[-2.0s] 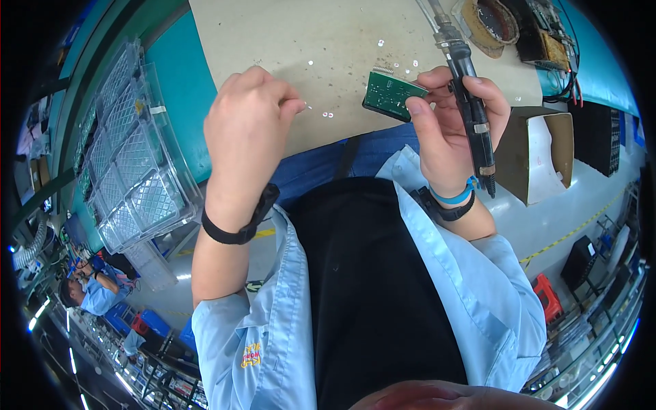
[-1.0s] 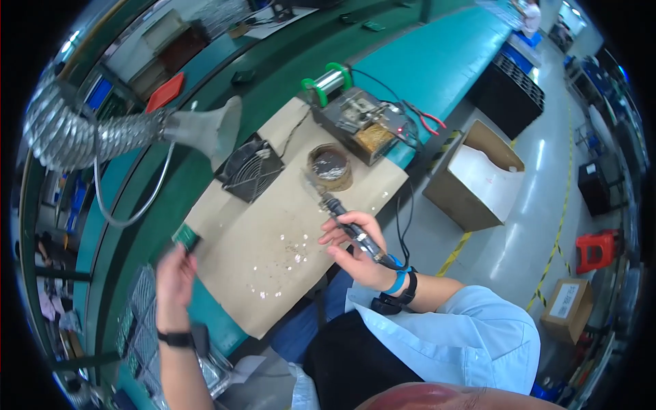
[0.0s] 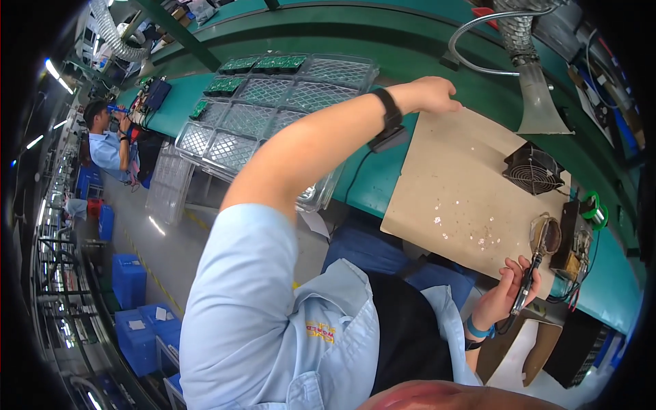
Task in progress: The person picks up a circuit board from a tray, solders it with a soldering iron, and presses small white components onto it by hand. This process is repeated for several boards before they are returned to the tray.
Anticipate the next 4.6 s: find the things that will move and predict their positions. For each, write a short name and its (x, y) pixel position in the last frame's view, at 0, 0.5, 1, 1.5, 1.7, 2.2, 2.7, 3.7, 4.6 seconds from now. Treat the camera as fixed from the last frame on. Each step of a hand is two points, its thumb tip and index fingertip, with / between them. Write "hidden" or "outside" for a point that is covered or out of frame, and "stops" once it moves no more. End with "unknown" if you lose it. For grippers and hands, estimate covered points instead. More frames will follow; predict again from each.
black soldering iron: (529, 275) (522, 253) (517, 239) (514, 229) (516, 223) (513, 243) (514, 249) (514, 253) hidden
green circuit board: (199, 110) (199, 110) (199, 110) (199, 110) (199, 110) (199, 110) (199, 110) (199, 110) (219, 86)
left hand: (460, 111)/(449, 93) (297, 64)/(281, 51) (299, 63)/(269, 55) (306, 65)/(285, 56) (305, 63)/(289, 56) (293, 69)/(283, 55) (287, 61)/(282, 52) (343, 111)/(347, 72) (222, 88)/(212, 81)
right hand: (511, 272)/(535, 266) (507, 248)/(528, 240) (503, 232)/(523, 224) (502, 222)/(521, 215) (503, 218)/(520, 211) (499, 239)/(520, 235) (500, 245)/(520, 240) (501, 246)/(522, 242) unknown

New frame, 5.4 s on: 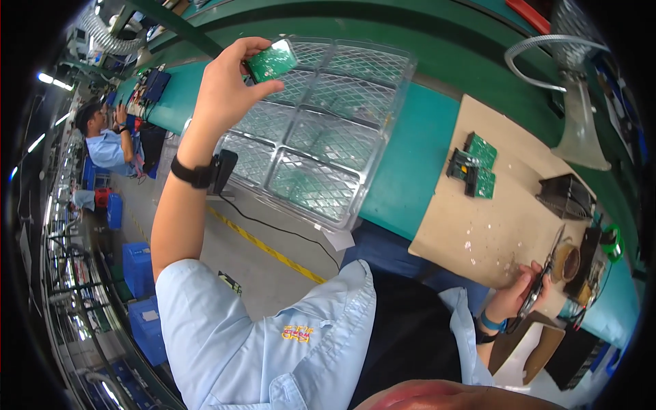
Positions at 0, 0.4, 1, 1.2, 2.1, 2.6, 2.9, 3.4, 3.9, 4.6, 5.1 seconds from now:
green circuit board: (272, 61) (489, 207) (516, 276) (519, 274) (515, 274) (514, 274) (513, 275) (519, 275) (518, 275) (512, 286) (517, 287)
small white round sticker: hidden (455, 199) (507, 279) (509, 276) (501, 274) hidden hidden hidden (485, 237) hidden hidden
left hand: (280, 82)/(268, 45) (453, 208)/(483, 175) (505, 293)/(521, 260) (497, 279)/(514, 264) (494, 266)/(501, 267) (493, 266)/(502, 267) (493, 266)/(501, 268) (482, 229)/(488, 232) (479, 234)/(484, 232) (500, 279)/(505, 270) (506, 282)/(501, 285)
right hand: (529, 278)/(546, 275) (534, 288)/(547, 284) (514, 293)/(546, 271) (512, 291)/(547, 277) (502, 289)/(541, 280) (500, 289)/(539, 281) (500, 289)/(538, 280) (510, 289)/(546, 280) (511, 289)/(545, 280) (516, 297)/(545, 276) (528, 296)/(550, 274)

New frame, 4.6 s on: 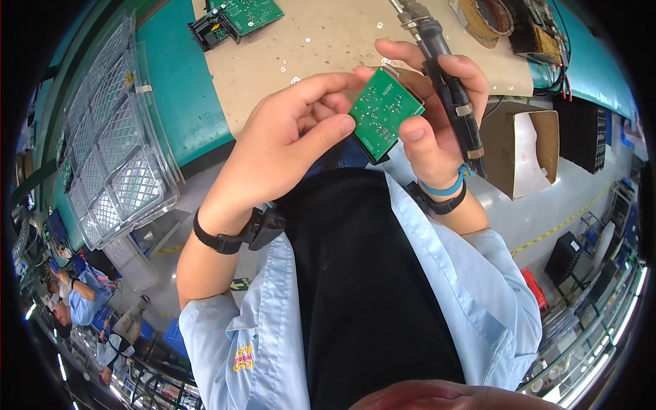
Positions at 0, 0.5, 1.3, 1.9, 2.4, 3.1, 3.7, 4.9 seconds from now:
black soldering iron: (443, 72) (457, 67) (448, 62) (460, 67) (457, 51) (457, 53) (455, 51) (391, 117)
green circuit board: (384, 113) (391, 107) (387, 107) (386, 103) (361, 73) (344, 58) (354, 86) (253, 90)
left hand: (353, 119)/(361, 95) (355, 118)/(367, 125) (350, 114)/(358, 126) (377, 146)/(353, 112) (377, 127)/(350, 84) (345, 106)/(332, 66) (375, 122)/(333, 36) (291, 119)/(236, 58)
right hand: (404, 128)/(447, 47) (431, 109)/(456, 37) (418, 97)/(442, 34) (431, 96)/(450, 30) (425, 73)/(442, 12) (371, 130)/(449, 18) (376, 107)/(447, 17) (392, 170)/(414, 98)

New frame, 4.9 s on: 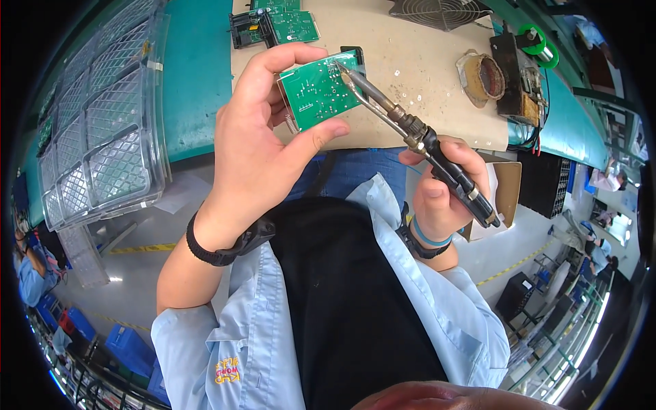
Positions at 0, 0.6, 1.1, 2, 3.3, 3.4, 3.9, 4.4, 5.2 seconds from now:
black soldering iron: (430, 149) (422, 146) (418, 152) (419, 152) (505, 126) (505, 130) (526, 148) (520, 143) (516, 158)
green circuit board: (292, 28) (292, 28) (292, 28) (292, 28) (292, 28) (292, 28) (292, 28) (280, 36) (295, 23)
left hand: (344, 129)/(318, 55) (336, 128)/(314, 59) (332, 127)/(308, 59) (335, 125)/(304, 58) outside outside (251, 26)/outside (227, 29)/outside (256, 41)/outside
right hand: (428, 190)/(447, 138) (422, 195)/(440, 141) (408, 203)/(437, 145) (409, 199)/(435, 146) (510, 152)/(510, 124) (512, 154)/(514, 129) (525, 161)/(532, 142) (514, 154)/(526, 140) (508, 160)/(521, 146)

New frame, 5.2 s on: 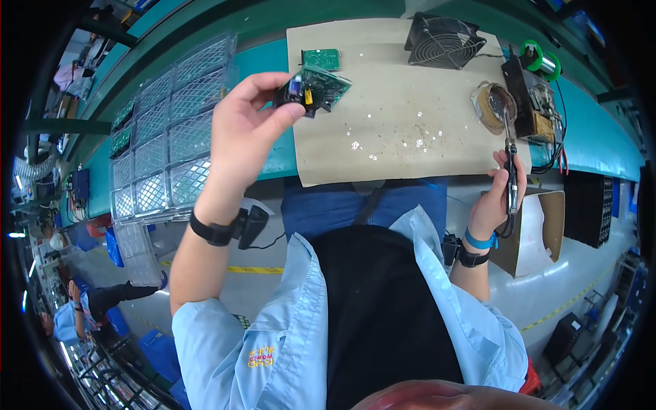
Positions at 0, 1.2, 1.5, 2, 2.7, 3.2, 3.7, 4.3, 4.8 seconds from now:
black soldering iron: (510, 164) (452, 148) (451, 145) (447, 140) (447, 141) (438, 144) (428, 142) stops
green circuit board: (328, 86) (341, 91) stops
green circuit board: (301, 94) (392, 166) (394, 159) (393, 165) (394, 173) (392, 166) (388, 168) (391, 161) (391, 160)
left hand: (301, 108)/(296, 80) (387, 158)/(380, 122) (397, 170)/(390, 120) (392, 172)/(412, 135) (393, 168)/(421, 144) (389, 169)/(413, 136) (385, 166)/(409, 139) (386, 170)/(403, 127) (386, 168)/(402, 125)
right hand: (503, 167)/(514, 154) (403, 191)/(450, 152) (404, 187)/(451, 147) (420, 157)/(442, 129) (424, 151)/(439, 126) (421, 152)/(429, 128) (415, 151)/(420, 126) stops

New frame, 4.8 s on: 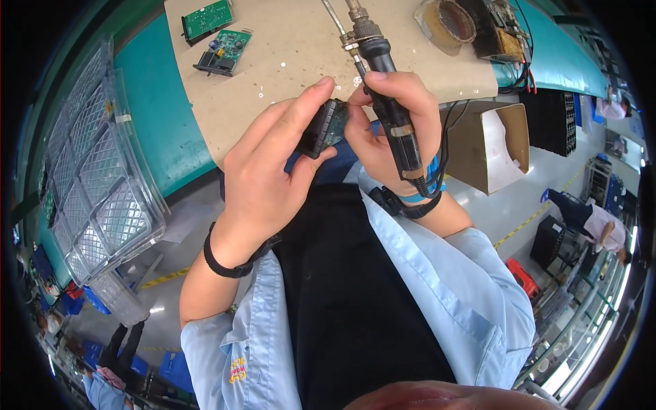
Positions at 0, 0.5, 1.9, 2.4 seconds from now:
black soldering iron: (386, 92) (391, 86) (452, 213) (394, 99)
green circuit board: (327, 127) (323, 121) hidden (322, 140)
left hand: (322, 150)/(334, 83) (319, 145)/(317, 74) (339, 306)/(374, 315) (323, 168)/(307, 93)
right hand: (357, 107)/(373, 75) (355, 108)/(380, 66) (412, 209)/(438, 184) (358, 122)/(378, 76)

